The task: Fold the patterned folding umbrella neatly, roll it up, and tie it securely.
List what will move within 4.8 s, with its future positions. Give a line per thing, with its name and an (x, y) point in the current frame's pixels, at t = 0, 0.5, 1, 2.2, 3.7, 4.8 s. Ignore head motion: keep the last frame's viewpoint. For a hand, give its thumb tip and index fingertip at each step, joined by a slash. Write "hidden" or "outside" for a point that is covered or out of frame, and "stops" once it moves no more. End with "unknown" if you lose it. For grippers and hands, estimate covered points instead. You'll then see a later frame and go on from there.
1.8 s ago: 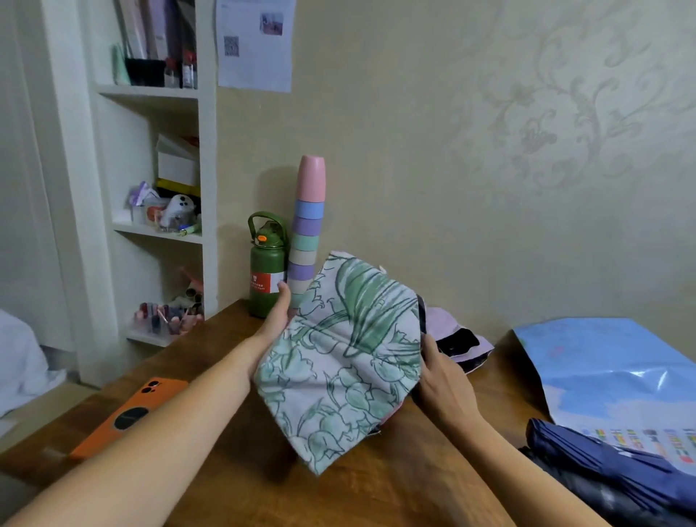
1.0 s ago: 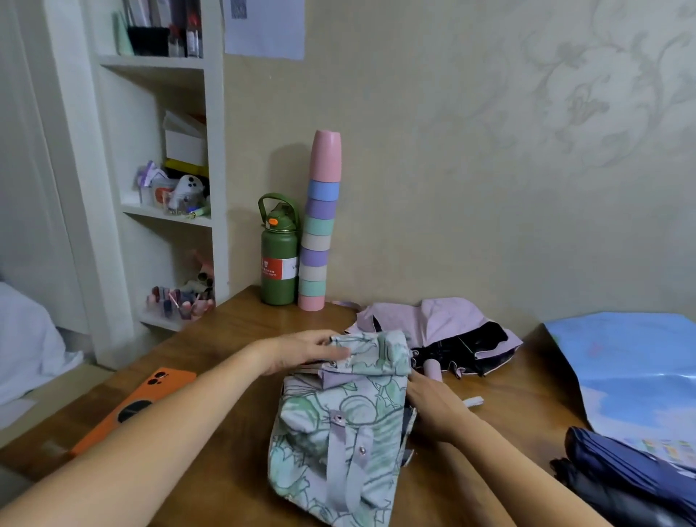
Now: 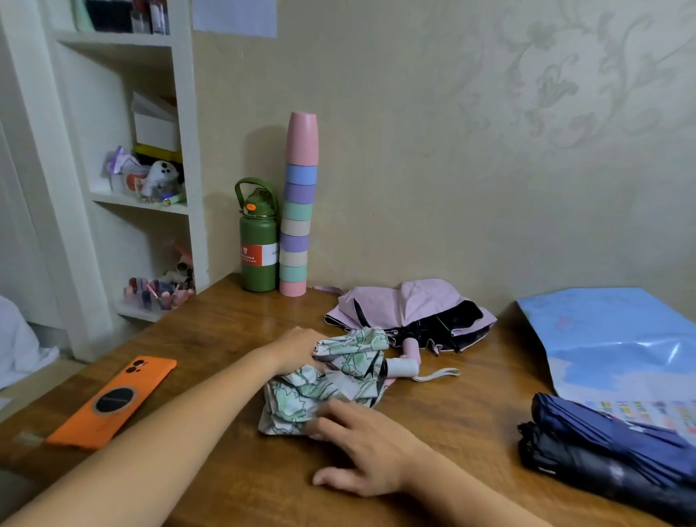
green and white floral folding umbrella: (332, 380) (317, 368) (316, 366) (314, 356) (320, 392) (315, 382)
left hand: (334, 374)/(336, 355) (329, 317)/(337, 324) (333, 350)/(335, 342) (311, 346)/(311, 339) (307, 328)/(309, 351) (286, 417)/(288, 409)
right hand: (313, 467)/(307, 424) (342, 368)/(330, 353) (339, 317)/(335, 310) (301, 354)/(317, 303) (315, 386)/(321, 391) (319, 373)/(324, 340)

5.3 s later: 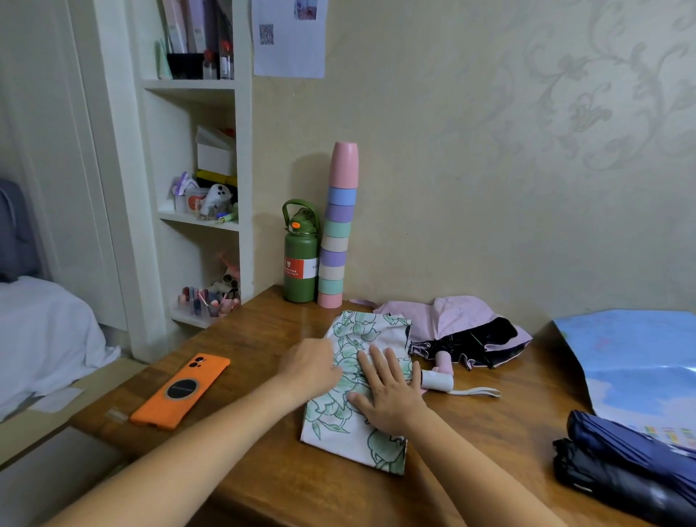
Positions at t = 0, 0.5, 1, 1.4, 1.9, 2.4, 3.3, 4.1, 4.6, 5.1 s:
left hand: (336, 365)/(328, 360) (366, 416)/(364, 369) (365, 414)/(362, 373) (301, 337)/(328, 370) (311, 388)/(310, 377) (312, 388)/(308, 360) (356, 410)/(359, 377) (325, 405)/(340, 391) (295, 369)/(302, 378) (320, 373)/(310, 389)
right hand: (350, 388)/(362, 349) (368, 385)/(372, 348) (366, 349)/(400, 303) (361, 366)/(365, 356) (363, 423)/(346, 415) (361, 400)/(357, 352) (355, 376)/(364, 355) (387, 427)/(400, 432) (342, 437)/(375, 470) (400, 398)/(414, 398)

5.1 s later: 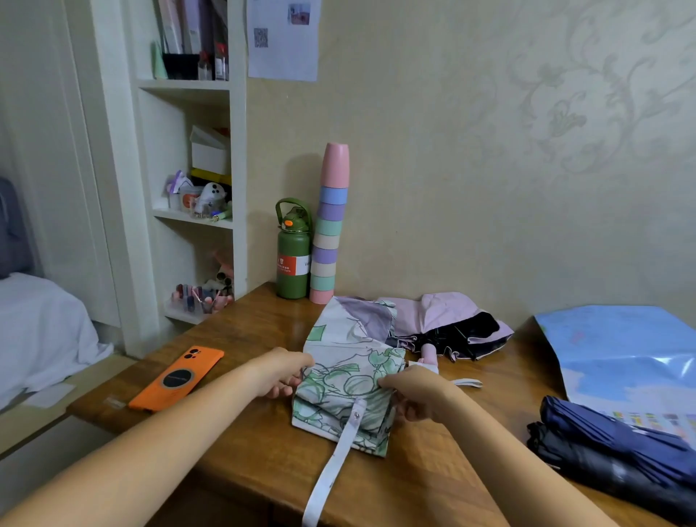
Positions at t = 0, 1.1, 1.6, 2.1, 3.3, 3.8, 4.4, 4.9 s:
left hand: (310, 363)/(301, 378) (329, 352)/(335, 341) (351, 403)/(361, 370) (350, 406)/(360, 371) (339, 366)/(346, 363) (319, 316)/(321, 327) (310, 369)/(298, 369) (311, 351)/(305, 350)
right hand: (386, 386)/(399, 385) (391, 386)/(402, 397) (377, 389)/(381, 396) (367, 334)/(375, 330) (382, 338)/(379, 333) (385, 368)/(386, 362) (362, 407)/(374, 387) (379, 398)/(370, 392)

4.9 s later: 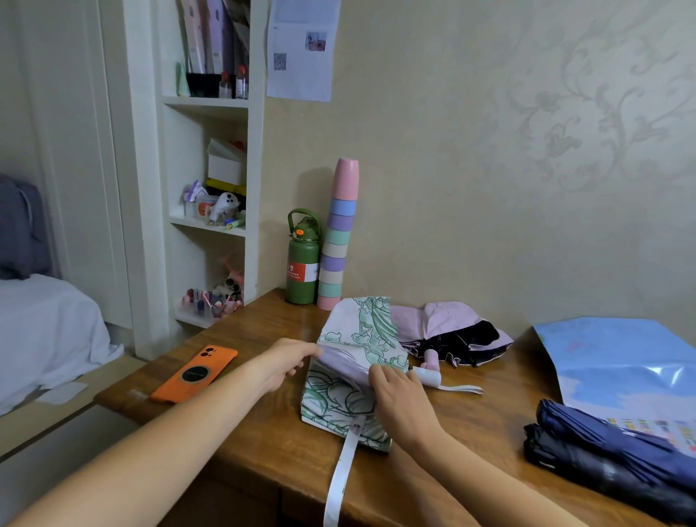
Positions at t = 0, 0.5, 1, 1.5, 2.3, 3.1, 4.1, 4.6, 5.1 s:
left hand: (321, 351)/(315, 351) (329, 352)/(315, 345) (319, 358)/(316, 352) (315, 371)/(295, 363) (350, 380)/(366, 354) (319, 373)/(340, 353) (321, 373)/(307, 386) (306, 385)/(298, 394) (313, 377)/(312, 378)
right hand: (385, 396)/(376, 389) (379, 410)/(382, 391) (392, 409)/(383, 394) (407, 417)/(390, 399) (385, 432)/(384, 429) (336, 407)/(343, 397) (343, 392)/(339, 390) (360, 416)/(348, 397) (351, 408)/(344, 394)

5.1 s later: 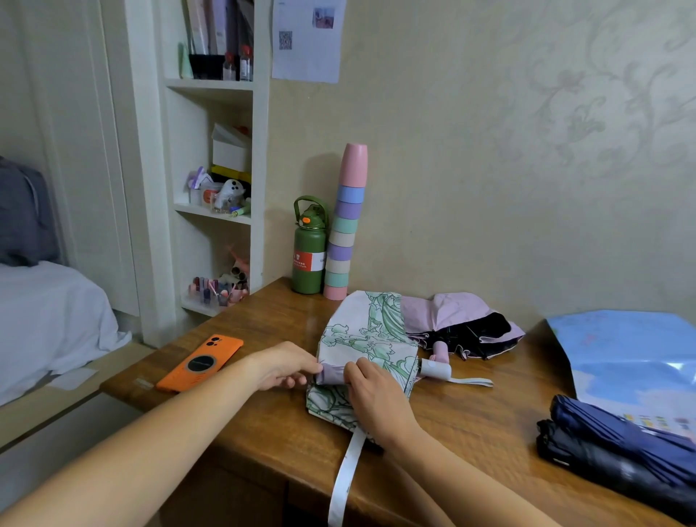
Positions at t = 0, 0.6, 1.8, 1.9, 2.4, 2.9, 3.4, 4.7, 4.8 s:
left hand: (320, 368)/(319, 369) (327, 368)/(311, 381) (371, 394)/(373, 350) (371, 395)/(372, 350) (373, 395)/(372, 350) (372, 395)/(373, 351) (372, 395)/(372, 350) (341, 330)/(335, 340) (337, 331)/(338, 344)
right hand: (358, 400)/(352, 386) (374, 425)/(362, 397) (396, 384)/(386, 392) (401, 359)/(392, 359) (383, 336)/(398, 330) (384, 326)/(388, 321) (386, 337)/(404, 329) (383, 377)/(395, 391) (385, 362)/(390, 380)

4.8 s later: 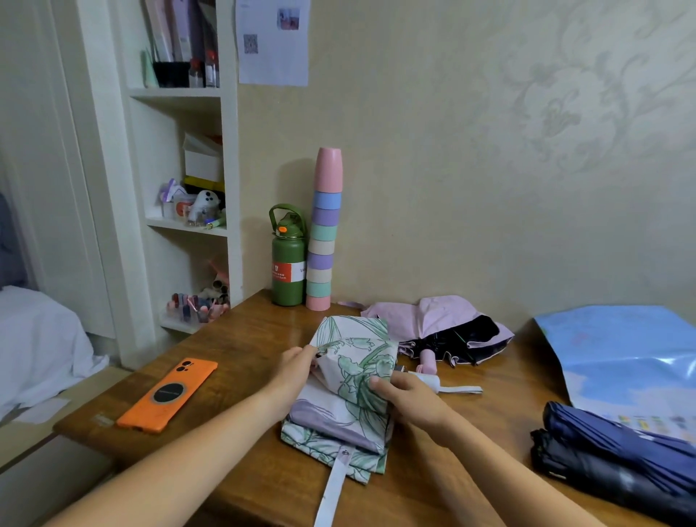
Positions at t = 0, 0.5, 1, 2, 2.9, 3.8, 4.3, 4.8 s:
left hand: (315, 347)/(317, 362) (318, 366)/(316, 372) (313, 376)/(298, 383) (301, 388)/(293, 392) (345, 383)/(348, 348) (359, 425)/(354, 371) stops
right hand: (367, 379)/(374, 398) (369, 392)/(393, 409) (364, 428)/(381, 435) (372, 417)/(384, 416) (363, 442)/(398, 458) (373, 336)/(382, 347) (373, 315)/(395, 312) (374, 353)/(389, 355)

